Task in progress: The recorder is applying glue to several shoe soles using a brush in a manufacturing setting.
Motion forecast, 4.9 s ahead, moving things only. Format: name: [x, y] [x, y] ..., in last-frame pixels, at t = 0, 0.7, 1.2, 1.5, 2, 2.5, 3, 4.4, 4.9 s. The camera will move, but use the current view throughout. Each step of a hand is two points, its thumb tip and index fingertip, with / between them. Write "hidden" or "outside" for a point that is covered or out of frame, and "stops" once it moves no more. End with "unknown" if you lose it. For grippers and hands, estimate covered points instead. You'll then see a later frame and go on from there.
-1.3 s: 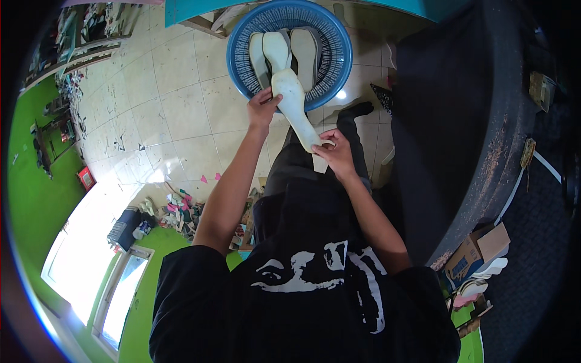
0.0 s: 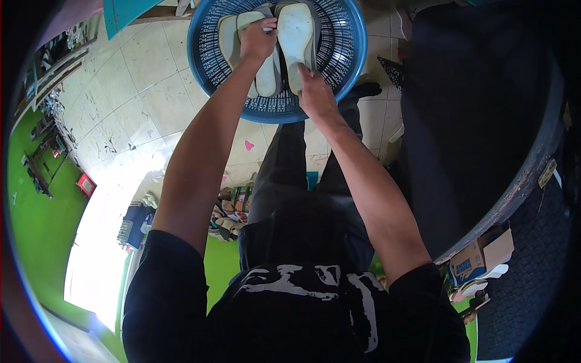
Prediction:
brown insole with grey reverse side: hidden hidden [495, 266] [495, 266] [495, 266] [495, 266] [495, 266] [511, 242] [523, 180]
left hand: [280, 31]/[277, 20] [349, 97]/[350, 72] [461, 160]/[462, 150] [489, 192]/[490, 184] [501, 197]/[504, 195] [502, 221]/[503, 222] [498, 256]/[499, 257] [521, 216]/[528, 213] [520, 165]/[527, 158]
right hand: [305, 89]/[302, 67] [380, 113]/[379, 113] [439, 178]/[438, 176] [479, 194]/[475, 192] [504, 205]/[498, 204] [495, 239]/[492, 239] [477, 271]/[477, 272] [492, 258]/[496, 257] [508, 194]/[508, 195]

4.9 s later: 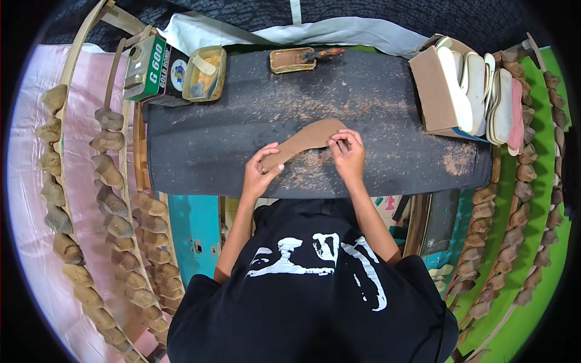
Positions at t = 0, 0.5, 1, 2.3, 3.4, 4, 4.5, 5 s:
brown insole with grey reverse side: [302, 141] [299, 148] [287, 135] [312, 137] [308, 142] [311, 138] [311, 138] hidden
red-handled glue brush: [324, 54] [324, 54] [324, 54] [324, 54] [335, 131] [361, 120] [371, 125] [369, 133]
left hand: [284, 167]/[278, 151] [279, 166]/[274, 148] [295, 153]/[287, 135] [281, 107]/[270, 92] [287, 159]/[275, 131] stops
right hand: [331, 141]/[333, 139] [323, 148]/[340, 132] [299, 170]/[309, 136] [332, 99]/[339, 89] [326, 134]/[331, 128] [347, 125]/[356, 118] [356, 130]/[364, 124] [356, 133]/[364, 127]

